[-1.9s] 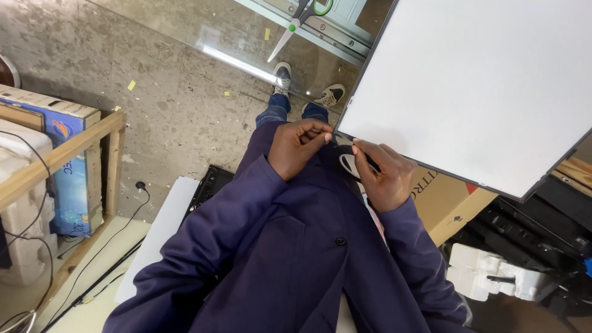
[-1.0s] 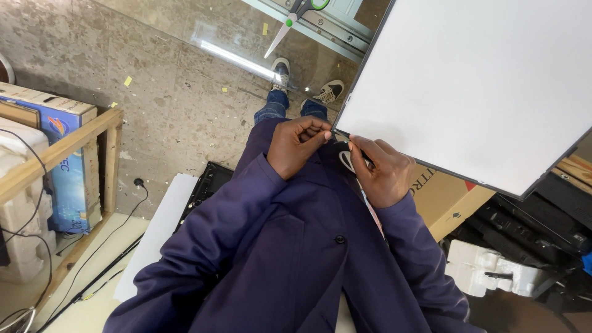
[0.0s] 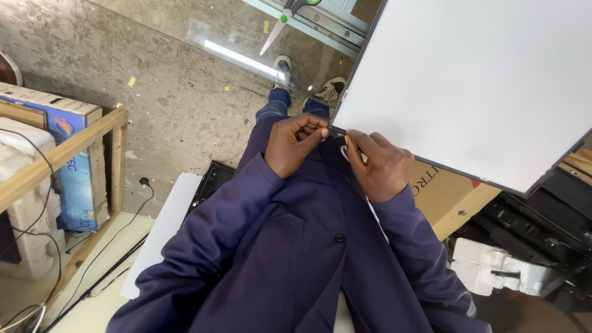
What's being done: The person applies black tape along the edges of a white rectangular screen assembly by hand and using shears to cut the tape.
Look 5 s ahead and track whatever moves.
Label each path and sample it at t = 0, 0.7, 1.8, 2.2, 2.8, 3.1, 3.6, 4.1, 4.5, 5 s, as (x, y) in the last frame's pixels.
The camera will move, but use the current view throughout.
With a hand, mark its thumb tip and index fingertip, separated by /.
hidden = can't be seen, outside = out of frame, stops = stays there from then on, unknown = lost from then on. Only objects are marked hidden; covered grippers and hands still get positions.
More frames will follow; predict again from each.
right hand: (349, 138)/(346, 138) (350, 136)/(347, 136) (351, 135)/(349, 132) (351, 135)/(349, 136) (352, 134)/(350, 137) (352, 135)/(349, 138) (350, 134)/(348, 137) (351, 135)/(349, 136) (350, 134)/(349, 135) (383, 173)/(368, 161)

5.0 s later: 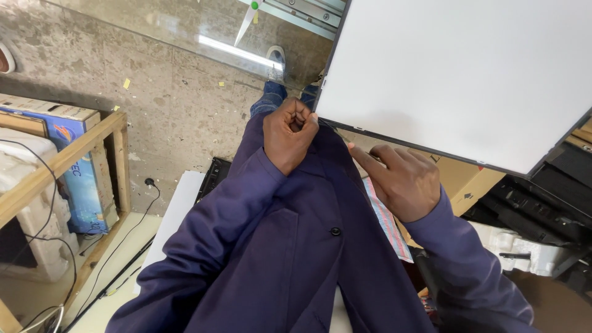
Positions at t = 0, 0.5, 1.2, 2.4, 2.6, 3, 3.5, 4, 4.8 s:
left hand: (312, 114)/(310, 121) (310, 115)/(308, 122) (310, 114)/(308, 121) (315, 114)/(302, 106) (350, 127)/(340, 119) (355, 128)/(350, 115) (333, 122)/(325, 107) (313, 118)/(304, 105) (316, 119)/(326, 128)
right hand: (369, 163)/(353, 151) (382, 161)/(364, 140) (384, 157)/(363, 135) (385, 155)/(362, 134) (384, 154)/(361, 134) (383, 154)/(360, 135) (383, 154)/(361, 135) (382, 154)/(359, 134) (406, 166)/(379, 144)

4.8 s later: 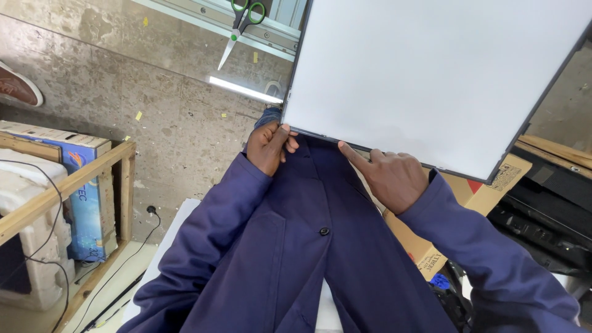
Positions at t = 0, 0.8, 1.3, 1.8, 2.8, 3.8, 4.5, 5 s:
left hand: (286, 126)/(297, 134) (286, 126)/(295, 132) (287, 126)/(297, 131) (287, 127)/(296, 132) (371, 141)/(363, 135) (316, 134)/(306, 118) (278, 118)/(268, 131) (350, 145)/(360, 152)
right hand: (369, 167)/(343, 146) (410, 177)/(383, 156) (411, 174)/(384, 154) (412, 173)/(386, 153) (410, 172)/(385, 154) (415, 168)/(384, 155) (404, 173)/(380, 153) (404, 177)/(383, 155)

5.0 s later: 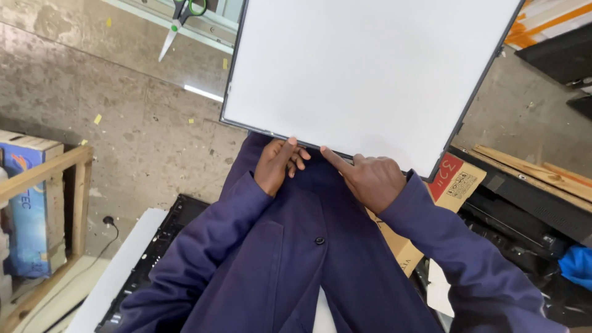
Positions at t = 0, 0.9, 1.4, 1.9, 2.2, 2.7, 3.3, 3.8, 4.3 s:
left hand: (293, 139)/(305, 148) (293, 137)/(303, 147) (293, 138)/(303, 147) (294, 137)/(303, 146) (300, 140)/(308, 156) (373, 163)/(360, 158) (316, 147)/(301, 143) (257, 121)/(230, 124) (229, 109)/(204, 122)
right hand: (344, 172)/(323, 150) (398, 191)/(377, 166) (401, 190)/(378, 167) (400, 189)/(378, 166) (401, 189)/(378, 166) (398, 188)/(377, 166) stops

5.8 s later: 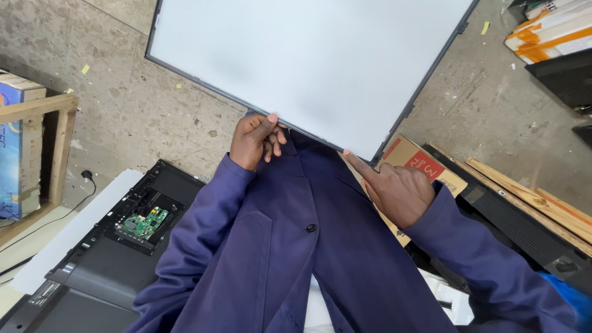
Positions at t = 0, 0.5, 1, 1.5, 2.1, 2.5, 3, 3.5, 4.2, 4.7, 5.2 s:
left hand: (275, 115)/(285, 129) (274, 115)/(284, 130) (275, 115)/(285, 130) (279, 119)/(286, 142) (341, 146)/(331, 134) (300, 129)/(288, 118) (234, 102)/(214, 97) (322, 138)/(328, 149) stops
right hand: (368, 181)/(347, 153) (369, 179)/(347, 152) (368, 178)/(347, 152) (368, 179)/(347, 153) (364, 179)/(346, 153) (364, 179)/(347, 153) (363, 181)/(346, 155) (363, 181)/(345, 156) (392, 193)/(370, 165) stops

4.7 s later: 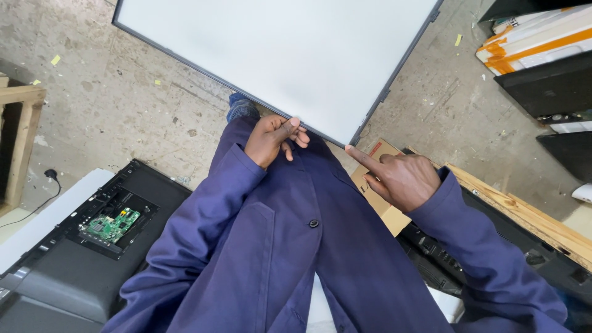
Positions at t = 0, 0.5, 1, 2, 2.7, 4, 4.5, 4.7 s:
left hand: (299, 121)/(307, 132) (298, 120)/(306, 131) (326, 146)/(307, 153) (284, 115)/(278, 104) (312, 131)/(317, 116) (257, 98)/(253, 89) (203, 64)/(180, 55) (148, 36)/(126, 38)

